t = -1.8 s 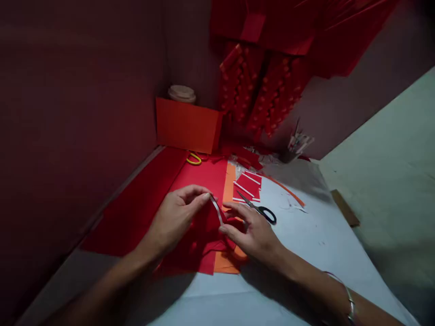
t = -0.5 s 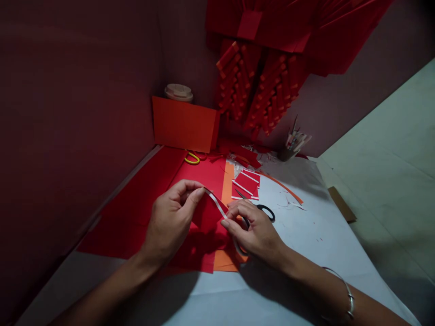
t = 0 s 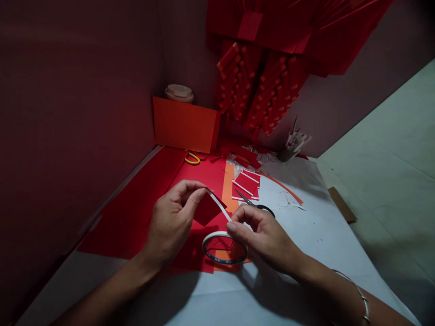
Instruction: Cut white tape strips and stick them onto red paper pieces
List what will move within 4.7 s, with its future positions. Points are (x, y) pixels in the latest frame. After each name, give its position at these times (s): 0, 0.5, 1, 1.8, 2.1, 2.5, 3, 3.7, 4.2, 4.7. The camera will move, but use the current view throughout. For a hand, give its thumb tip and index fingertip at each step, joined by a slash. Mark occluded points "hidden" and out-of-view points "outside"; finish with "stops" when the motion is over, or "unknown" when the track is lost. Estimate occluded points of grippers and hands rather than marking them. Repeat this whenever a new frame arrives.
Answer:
small red paper piece: (209, 208) (210, 212) (209, 214) (215, 218) (215, 227) (210, 235) (206, 230) (205, 219) (203, 214) (203, 213)
white tape roll: (225, 248) (242, 258) (241, 252) (244, 249) (244, 251) (243, 249) (240, 233) (231, 215) stops
black-handled scissors: (257, 206) (257, 206) (257, 206) (257, 206) (257, 206) (257, 206) (257, 206) (258, 210) (246, 231) (234, 241)
left hand: (207, 190)/(206, 191) (209, 188)/(208, 192) (210, 189)/(206, 194) (213, 193)/(209, 197) (223, 206)/(215, 203) (224, 220)/(214, 218) (218, 211)/(207, 213) (216, 200)/(203, 204) (210, 195)/(200, 201) (211, 195)/(201, 201)
right hand: (228, 225)/(234, 232) (231, 218)/(234, 228) (232, 216)/(238, 226) (240, 219)/(245, 226) (239, 221)/(246, 230) (230, 224)/(234, 229) (235, 228)/(226, 212) (266, 216)/(260, 203) (245, 237)/(233, 222) (233, 255)/(224, 241)

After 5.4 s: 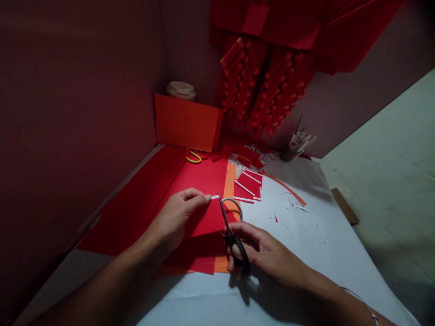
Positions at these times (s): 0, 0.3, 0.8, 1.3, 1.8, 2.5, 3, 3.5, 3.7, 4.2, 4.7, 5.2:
small red paper piece: (207, 216) (207, 217) (207, 216) (207, 216) (208, 217) (207, 218) (203, 210) (213, 214) (214, 217) (200, 203) (205, 204) (219, 228)
white tape roll: (232, 216) (232, 216) (232, 216) (232, 216) (232, 216) (232, 216) (232, 216) (232, 216) (232, 216) (226, 219) (237, 213) (223, 198)
black-handled scissors: (232, 241) (232, 240) (231, 240) (231, 239) (231, 239) (231, 236) (261, 217) (265, 220) stops
left hand: (212, 195)/(204, 204) (213, 196)/(205, 203) (213, 195)/(205, 203) (213, 196)/(205, 204) (213, 196)/(205, 204) (215, 197)/(205, 205) (208, 188)/(200, 195) (218, 198)/(208, 200) (219, 200)/(211, 203) (203, 186)/(197, 187) (206, 190)/(200, 192) (224, 211)/(218, 213)
right hand: (228, 251)/(220, 232) (227, 252)/(219, 231) (226, 247)/(219, 231) (225, 248)/(219, 231) (227, 244)/(218, 229) (226, 242)/(217, 228) (263, 224)/(255, 214) (242, 220)/(235, 206) (228, 219)/(223, 213) (227, 220)/(228, 219) (234, 211)/(234, 214) (239, 206)/(233, 204)

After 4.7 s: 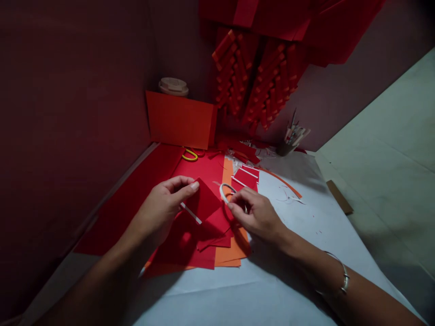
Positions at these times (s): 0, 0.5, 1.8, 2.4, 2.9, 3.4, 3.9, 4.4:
small red paper piece: (202, 201) (217, 223) (210, 203) (211, 210) (212, 210) (212, 212) (209, 213) (211, 209)
white tape roll: (235, 208) (220, 193) (234, 225) (234, 228) stops
left hand: (202, 187)/(196, 189) (222, 207)/(215, 209) (211, 192)/(214, 191) (218, 201)/(224, 199) (218, 201)/(224, 199) (219, 202)/(225, 202) (213, 203)/(221, 203) (210, 197)/(215, 196)
right hand: (232, 207)/(232, 209) (236, 201)/(231, 200) (228, 205)/(224, 206) (225, 205)/(222, 208) (224, 203)/(222, 207) (224, 204)/(221, 209) (218, 214)/(219, 208) (222, 211)/(223, 213)

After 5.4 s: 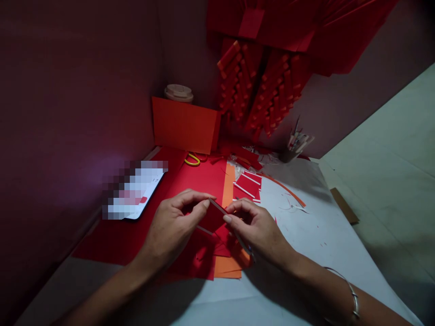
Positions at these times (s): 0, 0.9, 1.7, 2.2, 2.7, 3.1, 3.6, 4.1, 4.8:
small red paper piece: (211, 218) (209, 218) (213, 227) (213, 232) (214, 232) (213, 227) (217, 235) (213, 225) (213, 230)
white tape roll: (245, 244) (247, 247) (247, 250) (248, 253) (249, 253) (248, 252) (249, 254) (244, 234) (243, 242)
left hand: (213, 201)/(216, 201) (212, 200)/(214, 201) (218, 210)/(216, 214) (221, 215)/(218, 220) (223, 217)/(219, 221) (219, 211)/(218, 217) (224, 218)/(227, 219) (216, 203)/(222, 210) (223, 216)/(218, 218)
right hand: (226, 218)/(226, 217) (228, 217)/(225, 219) (229, 221)/(227, 224) (230, 223)/(227, 227) (228, 221)/(226, 225) (232, 220)/(229, 221) (227, 221)/(228, 226) (234, 219)/(231, 218) (232, 221)/(228, 222)

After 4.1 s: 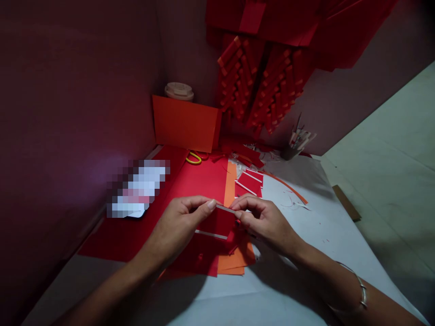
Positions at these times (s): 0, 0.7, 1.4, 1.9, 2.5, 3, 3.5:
small red paper piece: (216, 222) (216, 227) (216, 233) (212, 235) (206, 229) (209, 278) (205, 288)
white tape roll: (247, 231) (246, 238) (245, 238) (242, 237) (238, 216) (241, 256) (232, 261)
left hand: (219, 200)/(224, 207) (226, 213)/(221, 216) (228, 219)/(224, 224) (227, 218)/(224, 222) (219, 207)/(209, 214) (225, 261)/(223, 258) (215, 275)/(217, 269)
right hand: (237, 216)/(234, 216) (235, 218)/(231, 219) (237, 221)/(231, 221) (235, 221)/(229, 222) (240, 201)/(234, 196) (190, 180)/(183, 183) (159, 189)/(147, 188)

